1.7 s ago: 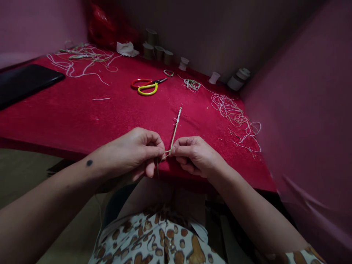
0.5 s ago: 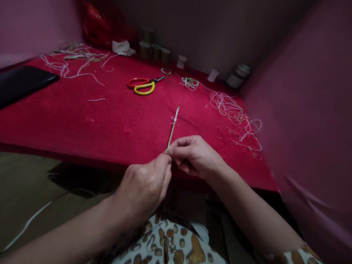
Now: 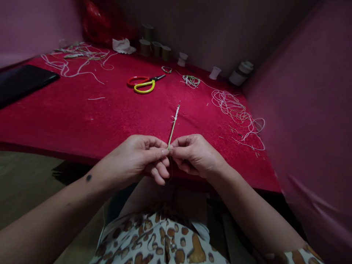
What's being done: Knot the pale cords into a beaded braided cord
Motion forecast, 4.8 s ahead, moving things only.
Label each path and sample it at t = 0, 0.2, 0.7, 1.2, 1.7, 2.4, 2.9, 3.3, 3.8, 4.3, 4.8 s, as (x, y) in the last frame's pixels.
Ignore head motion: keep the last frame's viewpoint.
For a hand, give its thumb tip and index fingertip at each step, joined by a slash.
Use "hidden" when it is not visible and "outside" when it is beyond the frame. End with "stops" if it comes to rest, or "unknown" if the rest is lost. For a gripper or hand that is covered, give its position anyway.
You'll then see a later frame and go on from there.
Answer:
left hand: (172, 153)/(171, 154) (170, 153)/(167, 157) (172, 151)/(167, 158) (176, 152)/(171, 156) (174, 151)/(170, 158) (169, 154)/(166, 161) (161, 151)/(158, 158) (171, 173)/(170, 181) (164, 152)/(165, 150) (174, 155)/(171, 162) (177, 153)/(174, 161)
right hand: (168, 153)/(175, 158) (169, 154)/(174, 158) (175, 156)/(175, 162) (171, 208)/(174, 222) (169, 151)/(175, 158) (169, 151)/(177, 155) (169, 154)/(176, 157) (170, 154)/(178, 158) (172, 157)/(176, 157) (175, 156)/(175, 161) (169, 186)/(163, 193)

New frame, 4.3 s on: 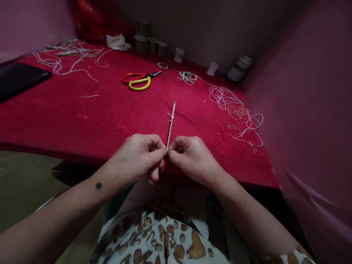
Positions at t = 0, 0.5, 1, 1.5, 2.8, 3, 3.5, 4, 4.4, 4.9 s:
left hand: (169, 152)/(165, 159) (171, 149)/(168, 158) (171, 147)/(165, 154) (166, 150)/(162, 159) (172, 194)/(167, 204) (160, 150)/(161, 148) (168, 153)/(164, 161) (170, 149)/(166, 160) (170, 148)/(164, 158) (168, 153)/(164, 162)
right hand: (171, 153)/(170, 158) (164, 183)/(158, 190) (171, 156)/(167, 152) (164, 149)/(171, 154) (166, 152)/(171, 155) (166, 152)/(171, 154) (170, 155)/(170, 159) (160, 204)/(157, 211) (167, 160)/(164, 154) (165, 154)/(169, 159)

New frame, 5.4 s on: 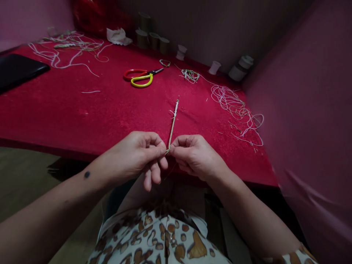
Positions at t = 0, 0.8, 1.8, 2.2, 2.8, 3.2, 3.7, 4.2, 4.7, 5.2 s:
left hand: (171, 151)/(166, 158) (165, 159)/(165, 163) (171, 154)/(168, 156) (172, 150)/(168, 158) (173, 147)/(168, 156) (175, 147)/(169, 156) (169, 149)/(166, 156) (168, 150)/(166, 157) (166, 152)/(164, 155) (166, 151)/(164, 161)
right hand: (169, 152)/(174, 155) (169, 151)/(174, 154) (171, 156)/(174, 156) (175, 155)/(175, 159) (169, 194)/(168, 203) (170, 151)/(169, 155) (165, 151)/(171, 156) (166, 152)/(174, 156) stops

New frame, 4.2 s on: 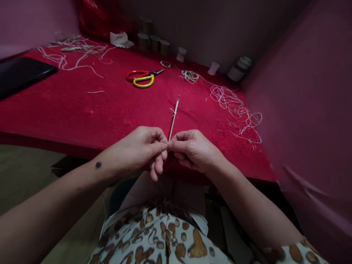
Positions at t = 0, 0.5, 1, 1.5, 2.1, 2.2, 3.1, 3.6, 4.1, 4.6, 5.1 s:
left hand: (169, 145)/(167, 151) (168, 147)/(165, 150) (167, 147)/(166, 156) (173, 175)/(171, 183) (174, 148)/(169, 150) (172, 148)/(169, 151) (174, 144)/(170, 153) (174, 145)/(171, 149) (169, 145)/(165, 152) (164, 146)/(162, 152) (168, 162)/(165, 167)
right hand: (167, 147)/(175, 151) (168, 146)/(176, 150) (170, 148)/(174, 150) (168, 148)/(175, 152) (169, 150)/(173, 152) (171, 151)/(173, 152) (166, 204)/(167, 214) (168, 151)/(166, 153) (168, 148)/(175, 148) (166, 145)/(174, 150) (165, 145)/(174, 150)

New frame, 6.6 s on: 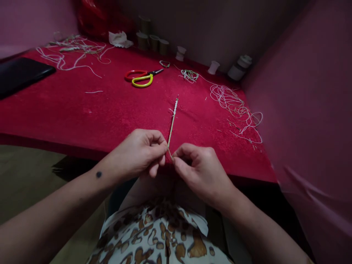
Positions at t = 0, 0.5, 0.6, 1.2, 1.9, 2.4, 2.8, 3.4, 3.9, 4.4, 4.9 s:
left hand: (172, 148)/(166, 157) (173, 146)/(168, 155) (174, 145)/(169, 154) (170, 148)/(165, 156) (164, 164)/(163, 170) (162, 154)/(161, 150) (171, 150)/(164, 155) (173, 147)/(166, 158) (179, 147)/(170, 156) (178, 150)/(170, 157) (174, 150)/(169, 153)
right hand: (174, 160)/(171, 166) (182, 164)/(175, 161) (179, 154)/(175, 148) (166, 150)/(170, 154) (165, 150)/(170, 153) (166, 151)/(170, 155) (171, 153)/(172, 155) (178, 166)/(174, 173) (182, 175)/(176, 182) (171, 153)/(175, 158) (171, 150)/(177, 154)

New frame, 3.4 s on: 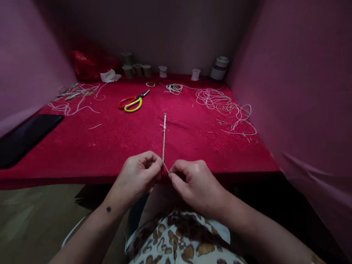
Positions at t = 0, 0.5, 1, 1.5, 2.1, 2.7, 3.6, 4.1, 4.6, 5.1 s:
left hand: (166, 159)/(162, 171) (169, 159)/(164, 168) (169, 161)/(164, 169) (166, 162)/(163, 166) (164, 164)/(159, 168) (161, 163)/(159, 168) (164, 174)/(164, 172) (161, 162)/(159, 160) (167, 166)/(162, 171) (167, 163)/(164, 170)
right hand: (173, 176)/(171, 183) (178, 183)/(175, 191) (165, 165)/(169, 169) (164, 163)/(169, 165) (162, 164)/(168, 166) (164, 165)/(168, 167) (163, 164)/(165, 168) (161, 164)/(166, 167) (164, 166)/(167, 171) (167, 200)/(165, 206)

